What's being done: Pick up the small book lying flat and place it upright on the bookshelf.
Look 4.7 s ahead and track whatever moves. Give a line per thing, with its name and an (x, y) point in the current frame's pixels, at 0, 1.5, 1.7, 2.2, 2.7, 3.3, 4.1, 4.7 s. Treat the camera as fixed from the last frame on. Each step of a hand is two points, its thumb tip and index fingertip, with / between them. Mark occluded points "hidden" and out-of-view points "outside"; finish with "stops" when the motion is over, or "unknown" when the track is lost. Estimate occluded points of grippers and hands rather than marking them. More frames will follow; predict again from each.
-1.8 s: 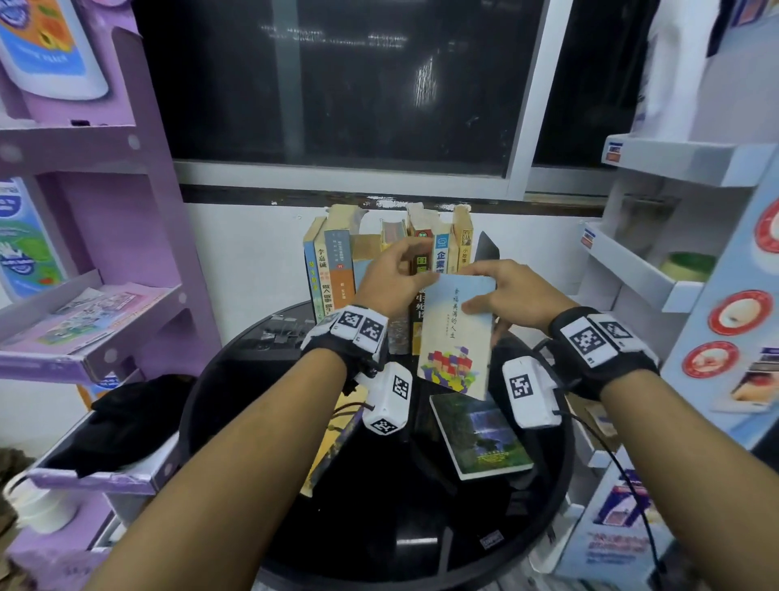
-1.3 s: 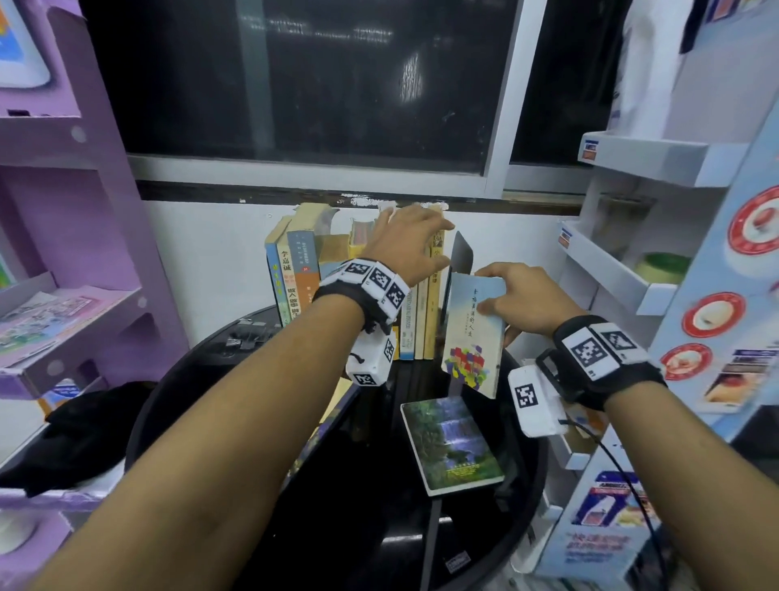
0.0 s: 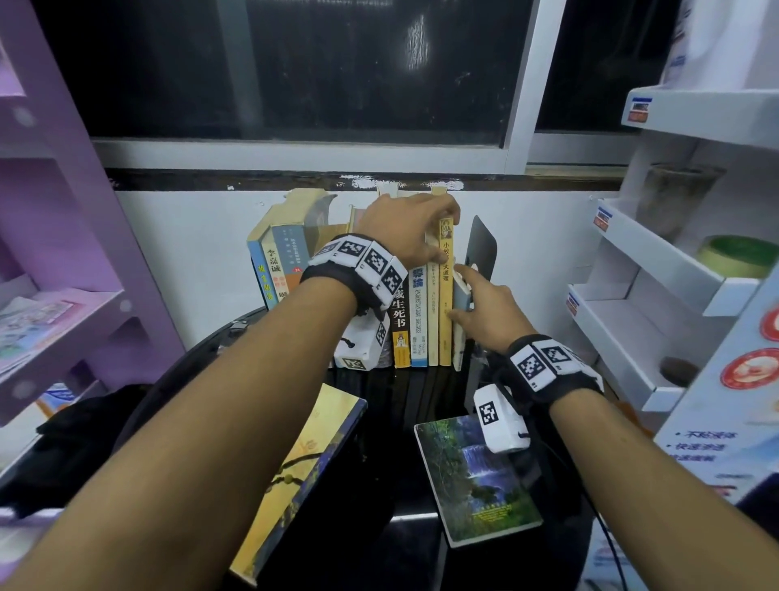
small green book with waterfall cover: (477, 478) (477, 478) (477, 478) (477, 478) (476, 477) (474, 476) (468, 450) (450, 425)
left hand: (450, 253)/(452, 216) (448, 250)/(459, 207) (449, 264)/(465, 225) (453, 393)/(450, 338) (465, 481)/(439, 408) (457, 509)/(438, 424) (452, 462)/(441, 395) (432, 406)/(431, 368)
right hand: (447, 310)/(449, 265) (455, 331)/(467, 260) (459, 341)/(471, 275) (467, 410)/(472, 357) (469, 469)/(479, 405) (487, 501)/(481, 428) (480, 467)/(471, 385) (463, 394)/(473, 370)

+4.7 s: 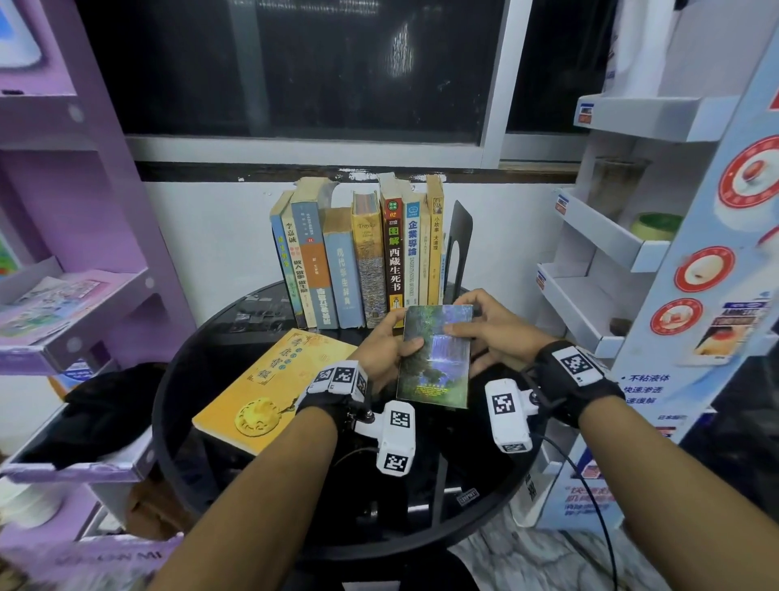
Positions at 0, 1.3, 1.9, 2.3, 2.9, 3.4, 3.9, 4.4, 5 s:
small green book with waterfall cover: (436, 355) (481, 316) (464, 283) (453, 279) (449, 284) stops
left hand: (421, 344)/(420, 317) (457, 242)/(464, 211) (442, 241)/(448, 186) (439, 233)/(438, 190) (439, 232)/(434, 185) (439, 233)/(434, 186) (439, 234)/(433, 186) (439, 234)/(435, 183) (436, 227)/(439, 185)
right hand: (445, 330)/(454, 314) (487, 299)/(475, 274) (470, 271)/(462, 247) (450, 272)/(449, 243) (440, 289)/(441, 248) (442, 296)/(437, 247) (441, 294)/(437, 245) (438, 294)/(440, 245) (444, 300)/(445, 257)

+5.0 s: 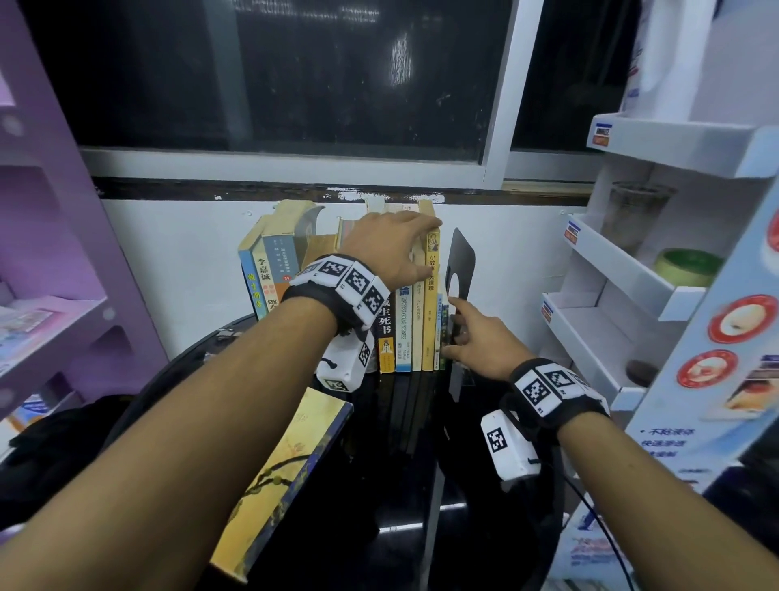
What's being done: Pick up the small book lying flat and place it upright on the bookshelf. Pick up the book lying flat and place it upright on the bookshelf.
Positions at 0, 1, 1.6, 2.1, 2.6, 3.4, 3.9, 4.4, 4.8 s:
large yellow book with dark blue spine: (279, 475) (279, 475) (256, 467) (258, 479) (253, 474) (266, 447) (315, 425) (437, 400) (505, 372)
left hand: (434, 266)/(438, 217) (306, 384)/(297, 330) (256, 444)/(230, 408) (245, 484)/(221, 460) (240, 474)/(231, 423) (248, 439)/(235, 365) (314, 352)/(287, 318) (427, 318)/(406, 290) (466, 285)/(466, 234)
right hand: (442, 348)/(443, 297) (338, 405)/(361, 363) (278, 436)/(328, 406) (270, 489)/(309, 440) (280, 490)/(311, 433) (307, 407)/(332, 357) (341, 386)/(338, 322) (460, 346)/(445, 285) (522, 317)/(515, 258)

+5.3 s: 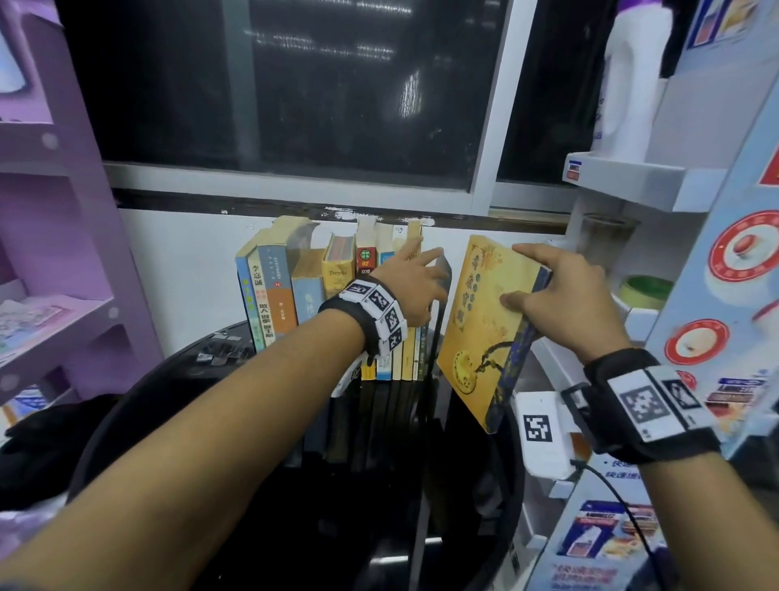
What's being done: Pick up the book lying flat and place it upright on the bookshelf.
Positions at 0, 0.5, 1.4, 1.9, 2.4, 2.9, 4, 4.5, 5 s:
large yellow book with dark blue spine: (489, 331) (468, 311) (451, 263) (437, 283) (431, 297) (426, 306) stops
left hand: (429, 312)/(446, 299) (411, 319)/(415, 315) (415, 287)/(434, 264) (411, 274)/(415, 231) (413, 273)/(416, 232) (411, 275)/(415, 234) (416, 275)/(421, 233) (352, 239)/(348, 214) (281, 261)/(232, 234)
right hand: (506, 293)/(509, 246) (480, 277)/(485, 234) (459, 242)/(476, 201) (444, 258)/(451, 226) (431, 271)/(435, 245) (423, 275)/(422, 254) (420, 278)/(421, 265) (426, 282)/(435, 256) (403, 302)/(434, 272)

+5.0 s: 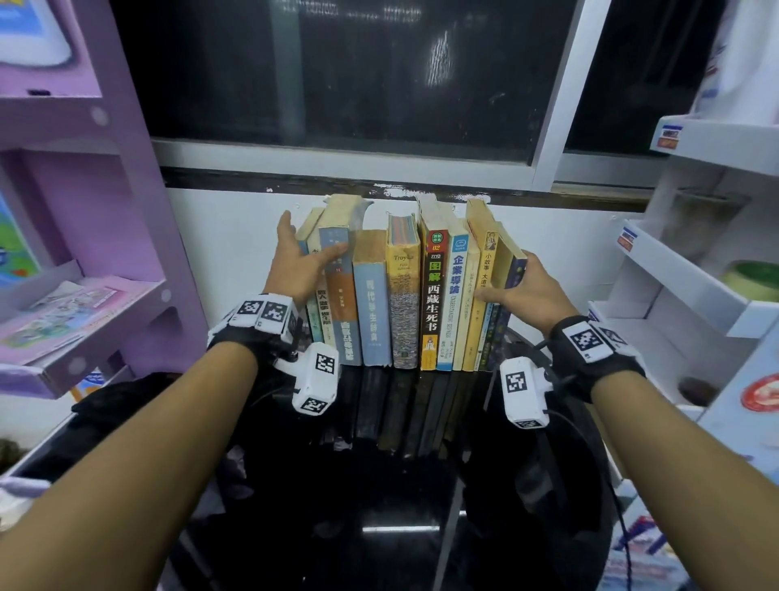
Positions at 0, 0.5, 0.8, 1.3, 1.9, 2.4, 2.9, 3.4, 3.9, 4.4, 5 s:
left hand: (344, 244)/(289, 215) (363, 267)/(320, 226) (365, 268)/(330, 224) (357, 269)/(326, 226) (354, 269)/(323, 226) (338, 233)/(330, 197) (351, 247)/(350, 211) (352, 248)/(344, 216) (352, 249)/(344, 215) (386, 261)/(385, 203) (379, 273)/(382, 216)
right hand: (474, 290)/(506, 256) (477, 297)/(514, 249) (483, 297)/(512, 253) (473, 295)/(500, 252) (478, 294)/(507, 252) (410, 296)/(408, 240) (331, 364)/(309, 321) (341, 359)/(314, 316) (344, 352)/(314, 313) (383, 362)/(354, 319) (387, 362)/(360, 317)

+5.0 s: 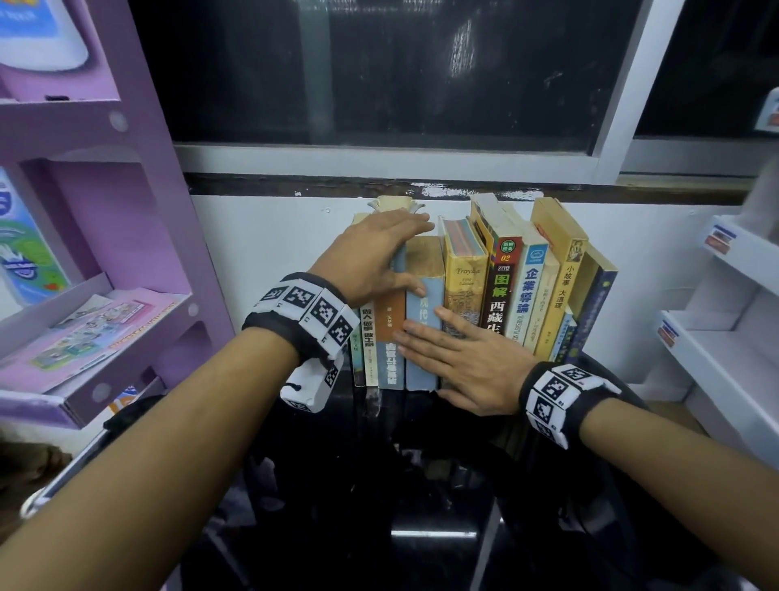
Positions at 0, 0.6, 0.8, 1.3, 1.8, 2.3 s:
left hand: (427, 290)/(429, 222) (495, 283)/(508, 210) (461, 295)/(497, 215) (489, 294)/(505, 217) (509, 292)/(529, 220) (515, 290)/(528, 219)
right hand: (436, 391)/(404, 339) (473, 396)/(440, 340) (470, 393)/(440, 338) (476, 393)/(444, 341) (506, 387)/(477, 337) (507, 388)/(477, 337)

